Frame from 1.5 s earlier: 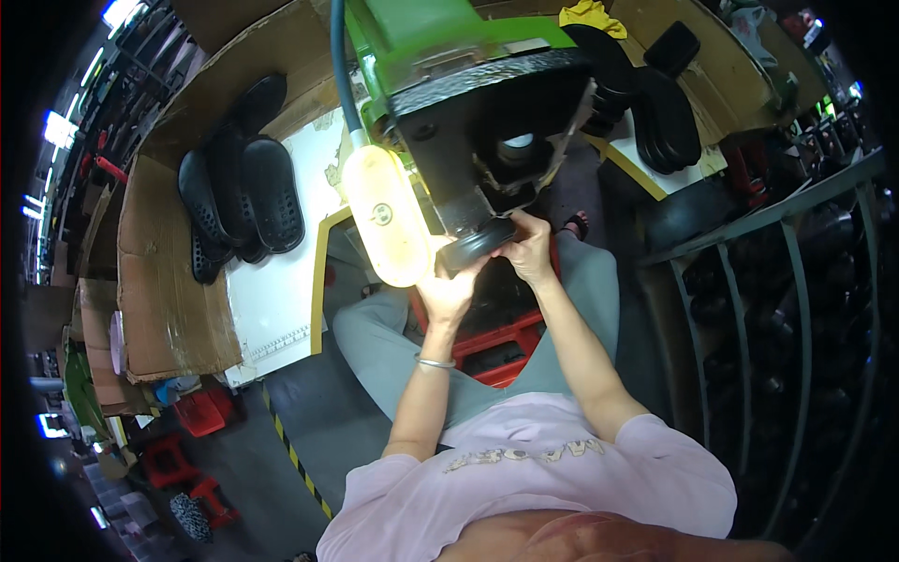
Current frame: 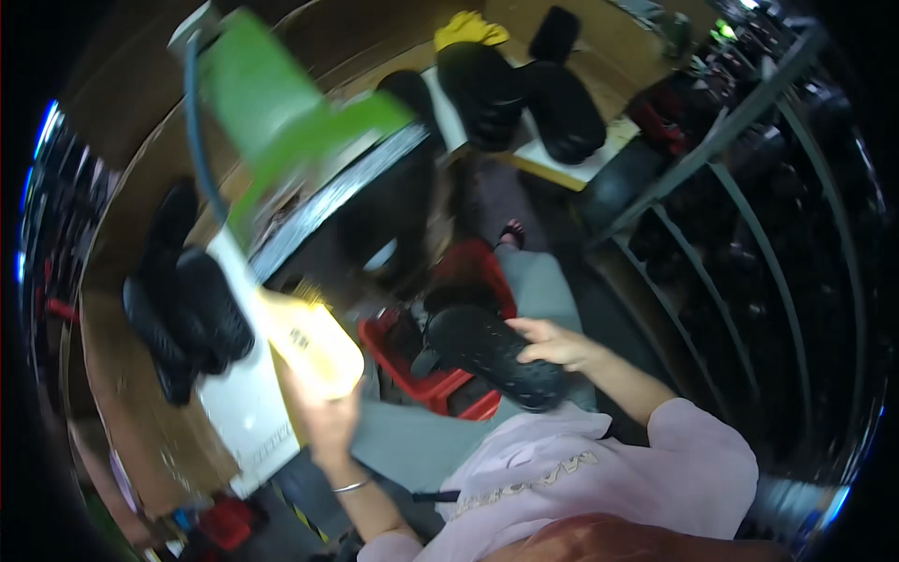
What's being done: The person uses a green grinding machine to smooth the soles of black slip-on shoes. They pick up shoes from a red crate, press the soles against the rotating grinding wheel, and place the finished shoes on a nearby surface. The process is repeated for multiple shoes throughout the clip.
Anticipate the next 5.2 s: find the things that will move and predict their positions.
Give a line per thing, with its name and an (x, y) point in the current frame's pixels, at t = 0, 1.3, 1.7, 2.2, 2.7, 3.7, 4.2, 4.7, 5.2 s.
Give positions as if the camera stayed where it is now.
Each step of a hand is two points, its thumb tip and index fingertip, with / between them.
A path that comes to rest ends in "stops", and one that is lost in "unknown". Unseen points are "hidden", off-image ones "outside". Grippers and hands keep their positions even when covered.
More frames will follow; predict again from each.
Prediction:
black shoe sole: (494, 357) (568, 100) (568, 100) (568, 100) (568, 100) (568, 100) (568, 100) (568, 100) hidden
black shoe sole: (216, 303) (427, 297) (373, 341) (419, 291) (464, 258) (421, 301) (427, 296) (446, 282) (391, 388)
left hand: (362, 380)/(327, 349) (398, 362)/(359, 349) (340, 392)/(318, 382) (411, 306)/(393, 299) (428, 300)/(404, 292) (388, 342)/(365, 330) (440, 307)/(409, 300) (411, 338)/(374, 329) (406, 426)/(394, 424)
right hand: (519, 359)/(503, 328) (477, 248)/(491, 200) (433, 286)/(448, 245) (425, 280)/(427, 264) (521, 233)/(534, 211) (419, 324)/(435, 279) (454, 287)/(456, 266) (498, 239)/(526, 213) (429, 358)/(428, 318)

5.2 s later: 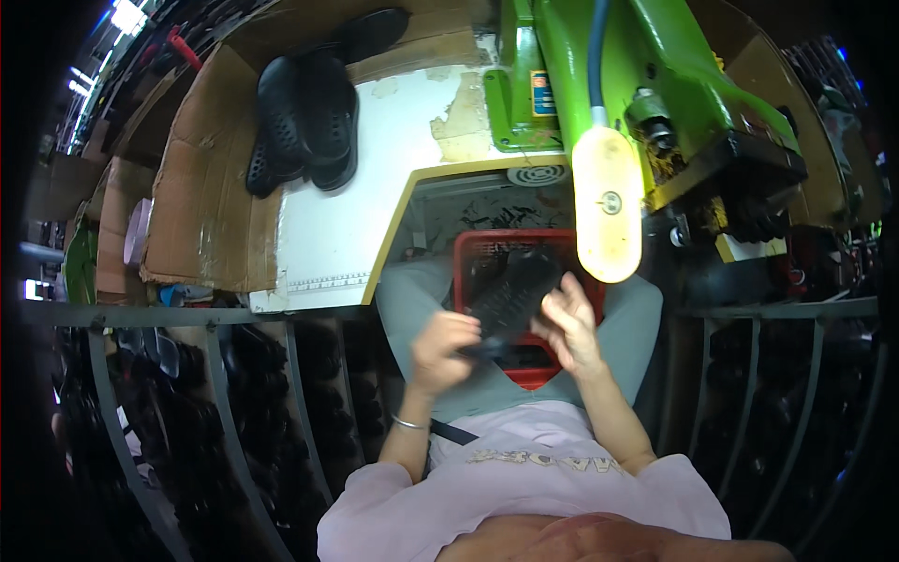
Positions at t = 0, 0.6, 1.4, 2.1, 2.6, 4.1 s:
black shoe sole: (508, 305) (793, 224) (780, 188) stops
black shoe sole: (324, 110) (326, 95) (609, 266) (513, 259) (572, 243) (575, 242)
left hand: (476, 347)/(473, 338) (309, 154)/(316, 133) (543, 307)/(519, 258) (435, 294)/(417, 271) (573, 256)/(561, 236) (535, 253)/(532, 221)
right hand: (542, 303)/(556, 270) (794, 248)/(805, 221) (682, 267)/(707, 226) (592, 251)/(619, 224) (583, 241)/(588, 225) (565, 261)/(611, 228)

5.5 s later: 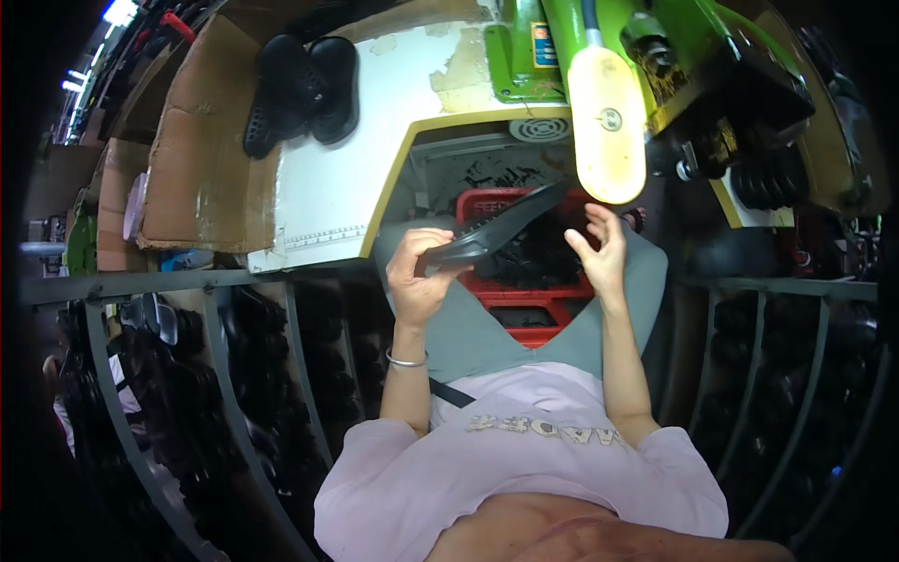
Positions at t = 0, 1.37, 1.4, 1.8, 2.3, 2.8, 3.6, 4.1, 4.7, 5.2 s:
black shoe sole: (494, 230) (793, 155) stops
black shoe sole: (291, 79) (491, 243) (522, 237) (634, 194) (524, 200) (602, 193) (650, 197) (589, 199) (568, 199) (587, 200)
left hand: (473, 261)/(447, 247) (426, 294)/(404, 270) (457, 292)/(436, 264) (562, 230)/(544, 198) (467, 239)/(444, 215) (563, 205)/(557, 189) (574, 206)/(552, 187) (473, 218)/(447, 213) (518, 214)/(510, 182) (593, 214)/(566, 192)
right hand: (567, 234)/(588, 206) (656, 138)/(659, 120) (656, 165)/(653, 147) (665, 196)/(692, 166) (616, 198)/(645, 170) (588, 197)/(625, 173) (677, 208)/(706, 200) (616, 214)/(666, 171) (561, 214)/(613, 175) (618, 205)/(624, 197)

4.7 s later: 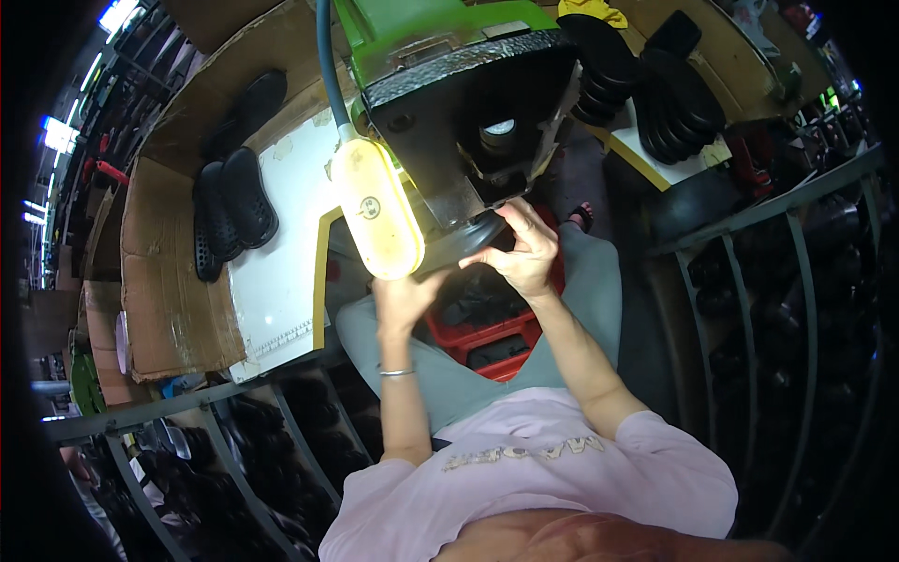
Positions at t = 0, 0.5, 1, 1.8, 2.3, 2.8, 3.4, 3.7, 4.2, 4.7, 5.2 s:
black shoe sole: (461, 244) (491, 233) (480, 240) (528, 213) (405, 290) (447, 315) (324, 154) stops
black shoe sole: (249, 197) (249, 197) (249, 197) (249, 197) (249, 197) (249, 197) (310, 306) (437, 320) (480, 239) (419, 267) (495, 238)
left hand: (439, 267)/(419, 242) (501, 244)/(468, 234) (417, 290)/(385, 277) (504, 251)/(473, 225) (372, 334)/(347, 315) (332, 249)/(300, 236) (331, 370)/(305, 356) (434, 355)/(399, 333) (428, 298)/(393, 274) (393, 301)/(378, 292) (494, 240)/(481, 230)
right hand: (464, 259)/(496, 204) (540, 218)/(544, 207) (529, 225)/(566, 189) (611, 189)/(625, 169) (481, 250)/(511, 208) (489, 334)/(470, 291) (363, 202)/(361, 162) (517, 260)/(543, 202) (531, 219)/(581, 160) (484, 244)/(504, 215) (516, 240)/(512, 223)

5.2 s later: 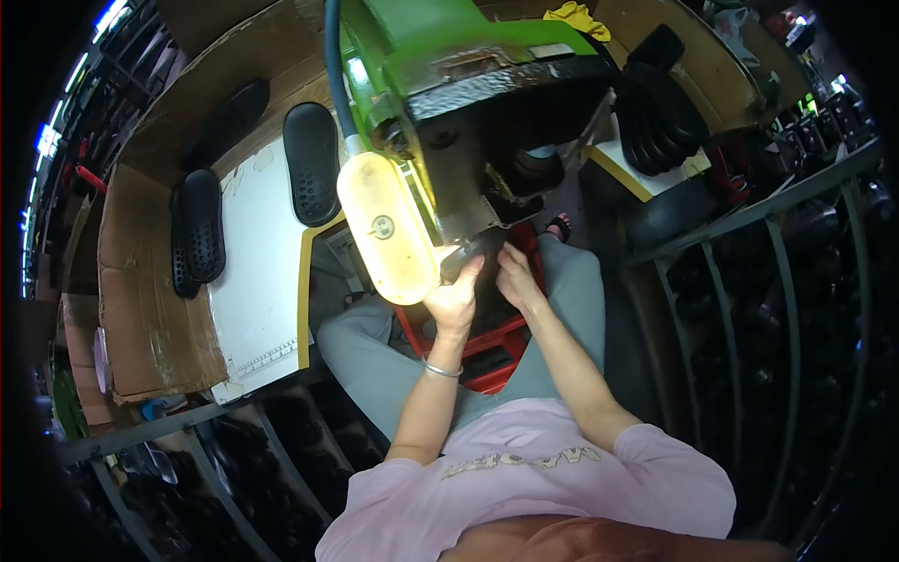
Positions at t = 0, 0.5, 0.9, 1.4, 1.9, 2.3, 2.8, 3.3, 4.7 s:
black shoe sole: (475, 253) (480, 250) (509, 243) (497, 242) (489, 239) (467, 261) (473, 251) (500, 241) (393, 356)
left hand: (476, 255)/(462, 246) (487, 248)/(471, 245) (453, 272)/(435, 263) (351, 277)/(375, 273) (427, 273)/(413, 267) (378, 306)/(361, 307) (459, 268)/(429, 244) (478, 271)/(438, 254) (369, 437)/(370, 430)
right hand: (494, 254)/(489, 236) (492, 271)/(478, 248) (563, 235)/(584, 212) (544, 228)/(567, 195) (562, 219)/(582, 184) (512, 250)/(536, 203) (468, 257)/(485, 224) (554, 211)/(570, 206) (436, 256)/(444, 233)

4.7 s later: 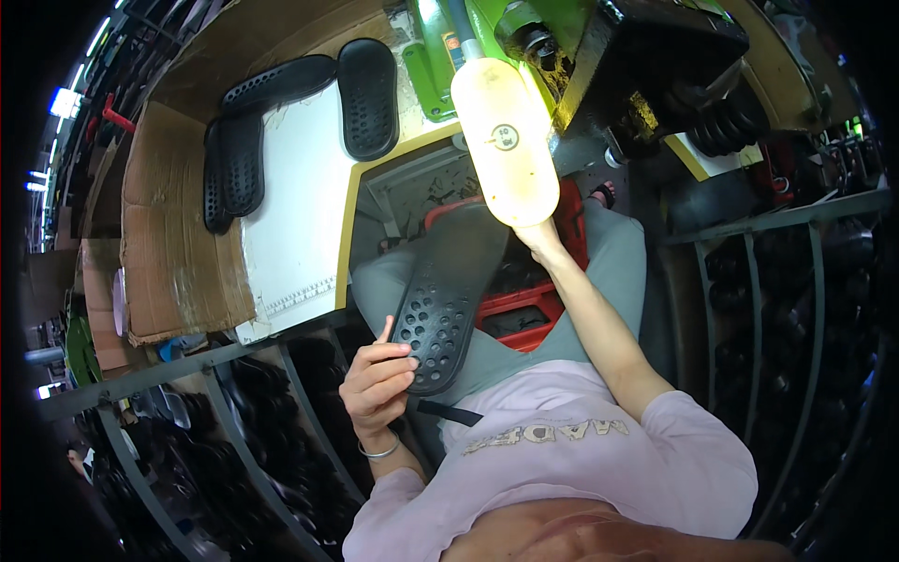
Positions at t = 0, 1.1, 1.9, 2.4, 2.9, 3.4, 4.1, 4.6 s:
black shoe sole: (449, 295) (555, 221) (426, 251) (372, 100) (310, 121) stops
black shoe sole: (278, 81) (278, 81) (278, 81) (266, 92) (124, 255) (470, 264) (550, 229) (623, 197)
left hand: (407, 381)/(413, 372) (568, 222)/(548, 212) (265, 245)/(320, 216) (302, 93)/(303, 87) (153, 271)/(132, 266) (474, 328)/(481, 314) (559, 225)/(538, 204) (544, 238)/(525, 214)
right hand: (495, 201)/(504, 180) (545, 263)/(521, 242) (537, 283)/(540, 249) (414, 175)/(430, 150) (332, 171)/(315, 156) (495, 263)/(500, 228) (548, 279)/(536, 256) (686, 188)/(706, 172)

